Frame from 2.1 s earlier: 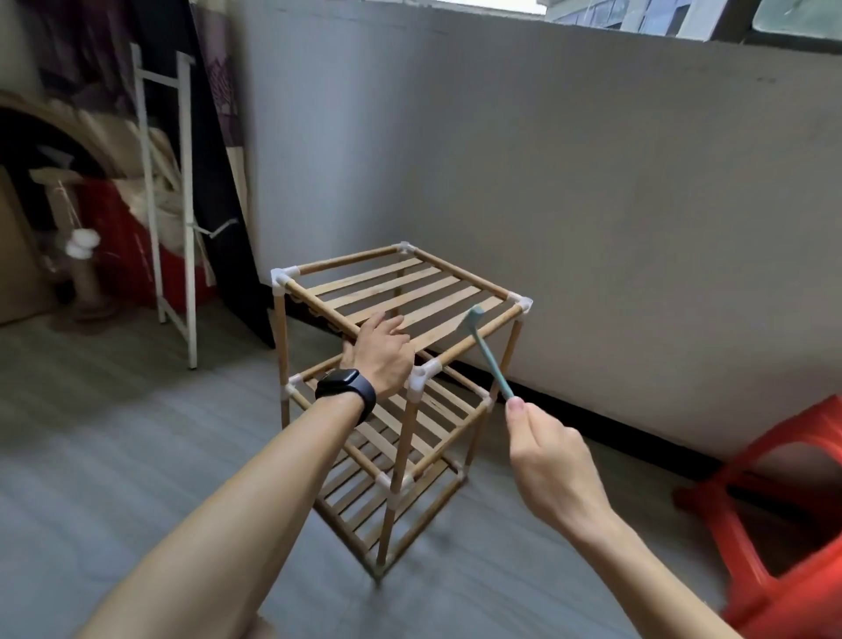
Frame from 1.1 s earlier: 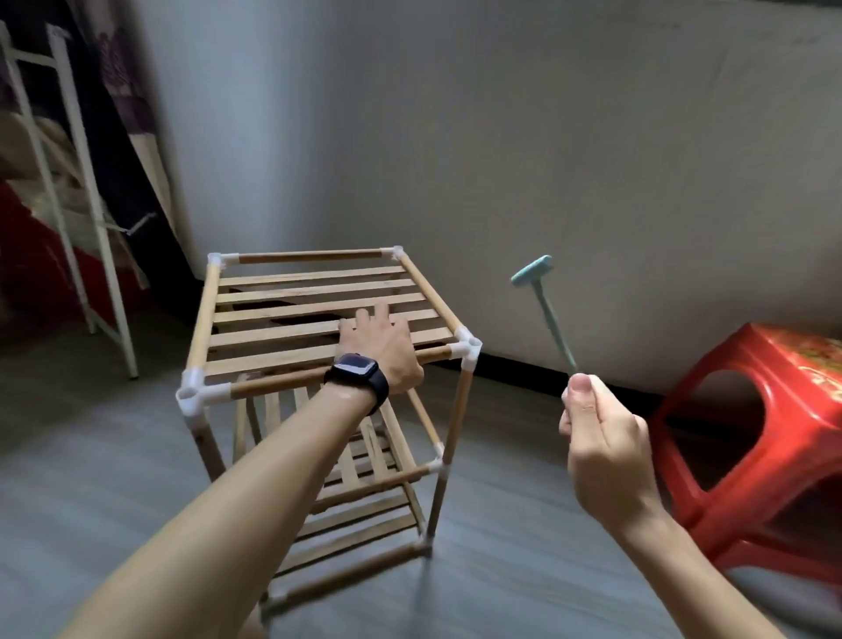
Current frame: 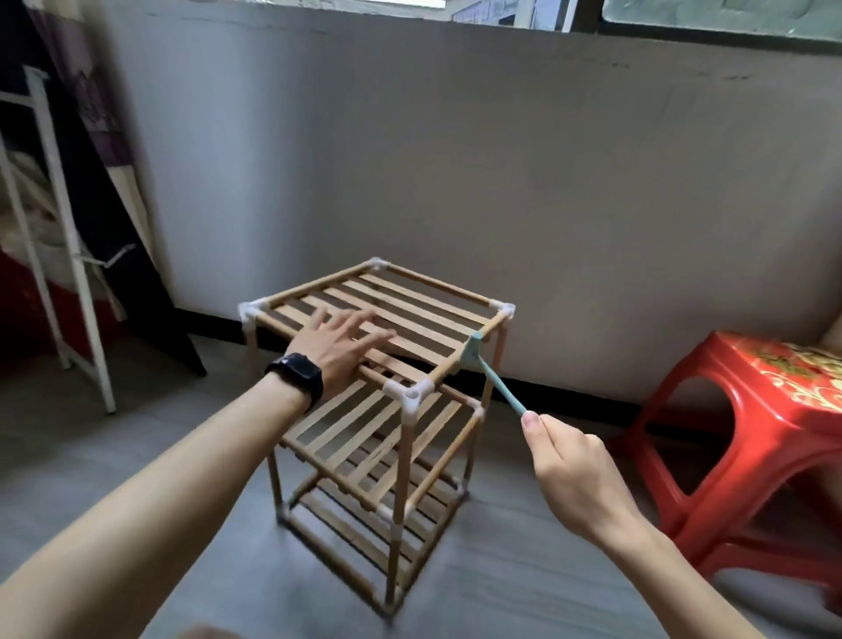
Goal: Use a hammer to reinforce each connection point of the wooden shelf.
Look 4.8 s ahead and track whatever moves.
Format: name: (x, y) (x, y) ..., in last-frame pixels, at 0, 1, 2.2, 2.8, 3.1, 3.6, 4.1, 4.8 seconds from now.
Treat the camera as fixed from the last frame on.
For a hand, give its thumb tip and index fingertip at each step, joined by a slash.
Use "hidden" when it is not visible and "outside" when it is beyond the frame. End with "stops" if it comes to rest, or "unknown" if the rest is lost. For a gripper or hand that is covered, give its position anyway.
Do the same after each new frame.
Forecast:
wooden three-tier shelf: (378, 422) (379, 418) (382, 424) (380, 422) (380, 422) (357, 425) (354, 427) (417, 409)
small teal hammer: (495, 375) (421, 392) (528, 352) (532, 320) (551, 342) (495, 473) (456, 511) (538, 520)
left hand: (358, 364)/(398, 325) (396, 418)/(391, 348) (435, 395)/(430, 346) (429, 395)/(430, 343) (407, 383)/(428, 350) (487, 367)/(455, 356) (477, 360)/(450, 347) (463, 388)/(481, 377)
right hand: (531, 410)/(547, 461) (467, 402)/(459, 448) (563, 367)/(547, 395) (558, 347)/(543, 368) (562, 384)/(550, 417) (514, 514)/(512, 548) (480, 538)/(481, 560) (558, 565)/(562, 606)

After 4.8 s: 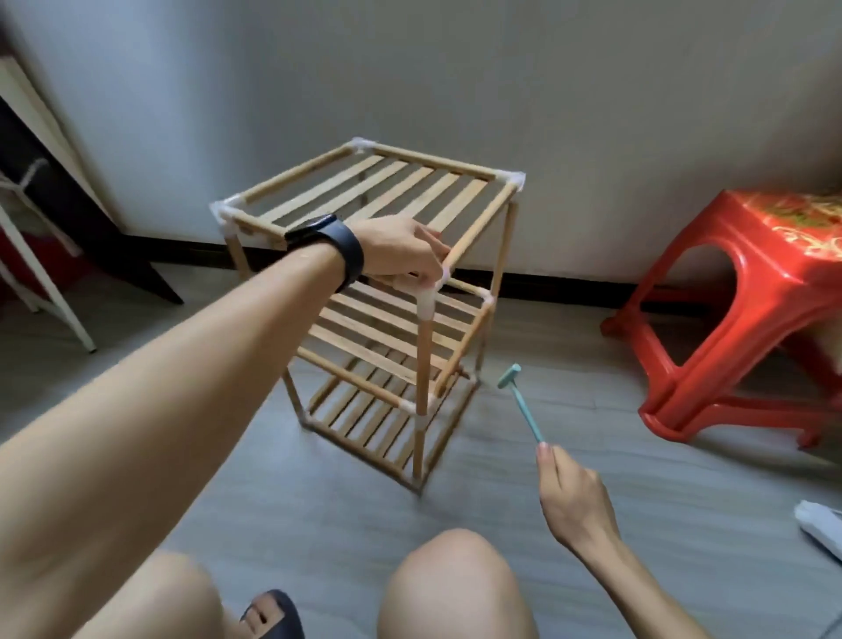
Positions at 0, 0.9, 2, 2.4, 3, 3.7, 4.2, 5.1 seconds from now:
wooden three-tier shelf: (382, 306) (412, 299) (375, 322) (376, 315) (363, 310) (361, 306) (360, 301) (320, 326)
small teal hammer: (524, 404) (383, 404) (475, 364) (467, 393) (483, 418) (428, 352) (393, 409) (431, 345)
left hand: (431, 275)/(453, 263) (382, 241)/(376, 256) (429, 244)/(420, 250) (432, 243)/(421, 250) (366, 246)/(378, 236) (373, 236)/(371, 262) (384, 241)/(380, 260) (381, 238)/(370, 260)
right hand: (544, 444)/(547, 480) (410, 419)/(413, 446) (499, 409)/(497, 444) (485, 426)/(483, 453) (517, 446)/(534, 484) (435, 398)/(429, 419) (419, 420)/(424, 444) (459, 383)/(460, 410)

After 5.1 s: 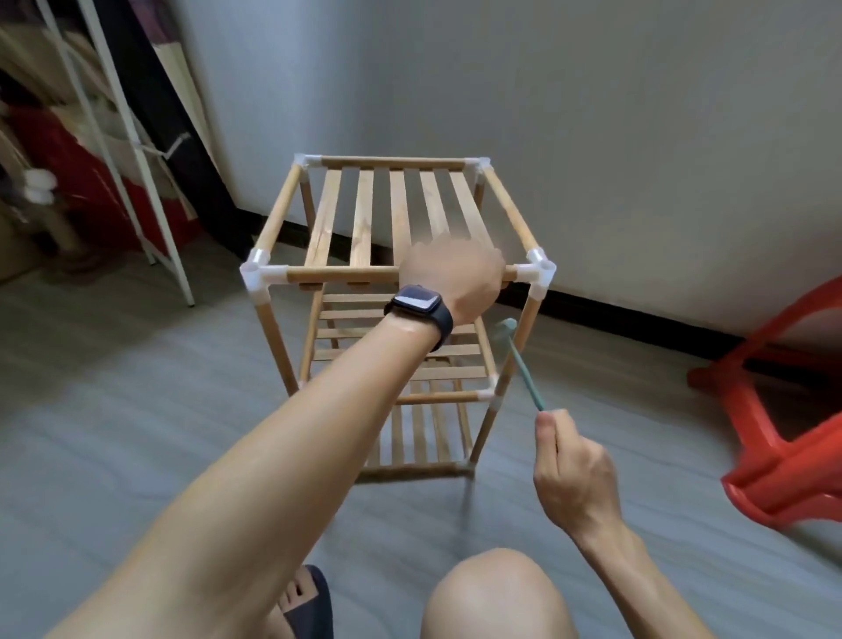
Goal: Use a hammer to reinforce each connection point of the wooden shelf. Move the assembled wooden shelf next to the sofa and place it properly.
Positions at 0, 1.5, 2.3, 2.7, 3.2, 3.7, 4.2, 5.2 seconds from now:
wooden three-tier shelf: (397, 323) (428, 299) (434, 297) (431, 302) (469, 333) (469, 333) (469, 333) (484, 349)
small teal hammer: (524, 368) (458, 393) (535, 330) (483, 442) (625, 482) (652, 591) (654, 603) hidden
left hand: (493, 250)/(472, 269) (453, 248)/(443, 249) (455, 246)/(444, 249) (500, 254)/(480, 233) (645, 405)/(710, 343) (522, 550)/(523, 508) (502, 588)/(505, 536) (434, 223)/(419, 185)
right hand: (549, 413)/(543, 441) (485, 414)/(491, 446) (506, 388)/(484, 408) (504, 461)/(508, 491) (642, 514)/(650, 545) (663, 624)/outside outside (687, 211)/(681, 228)

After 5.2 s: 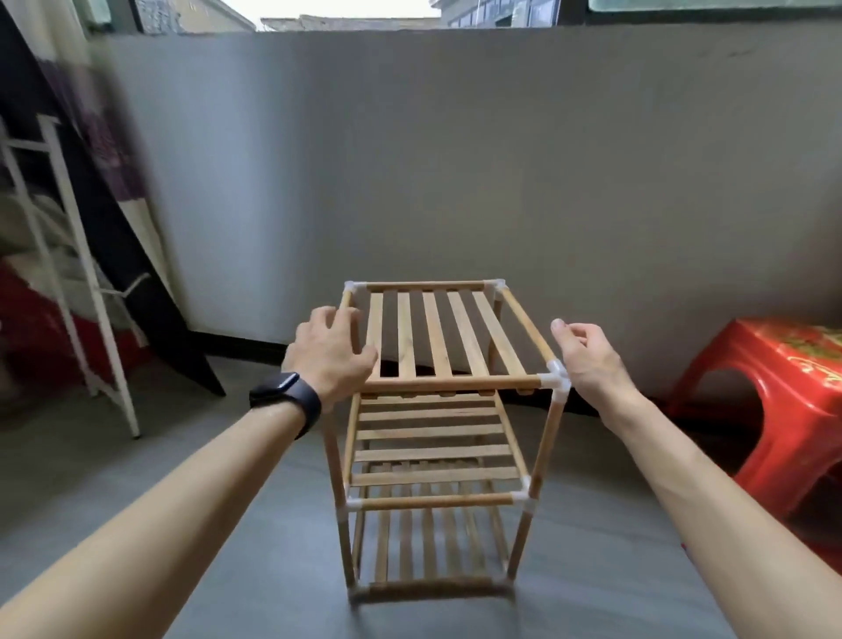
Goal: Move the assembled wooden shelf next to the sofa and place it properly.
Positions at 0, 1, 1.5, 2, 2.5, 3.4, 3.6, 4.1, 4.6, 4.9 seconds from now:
wooden three-tier shelf: (437, 441) (429, 410) (442, 394) (699, 299) hidden hidden hidden hidden hidden hidden
left hand: (370, 343)/(355, 313) (313, 330)/(317, 321) (347, 233)/(354, 241) (592, 24)/(571, 65) unknown
right hand: (557, 317)/(561, 327) (525, 340)/(524, 333) (559, 235)/(555, 251) outside unknown

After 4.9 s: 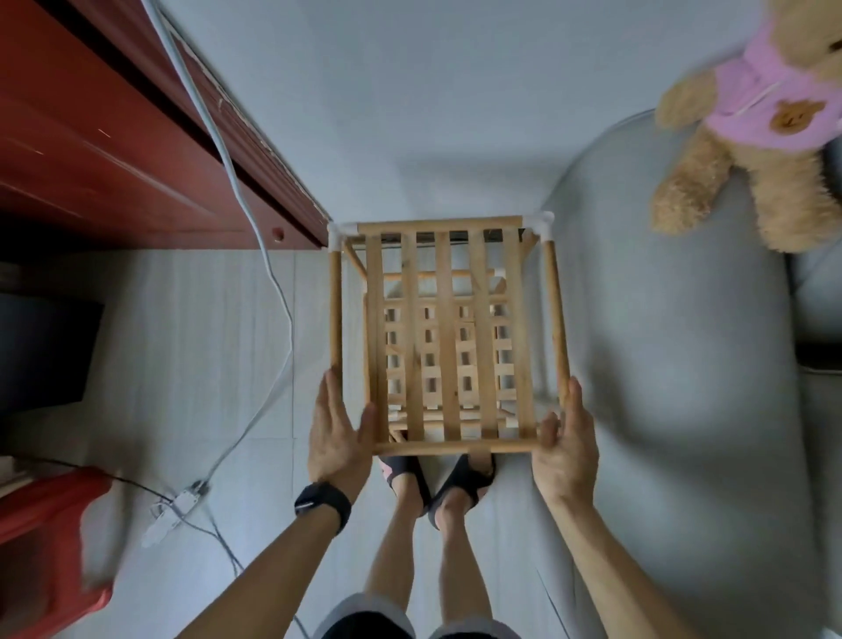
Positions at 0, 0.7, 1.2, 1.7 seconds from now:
wooden three-tier shelf: (442, 336) (444, 341) (449, 247) (446, 252)
left hand: (370, 402)/(329, 367) (439, 457)/(414, 391) (438, 343)/(415, 281) (433, 348)/(417, 285)
right hand: (547, 412)/(571, 381) (489, 461)/(511, 410) (488, 349)/(504, 306) (489, 346)/(501, 302)

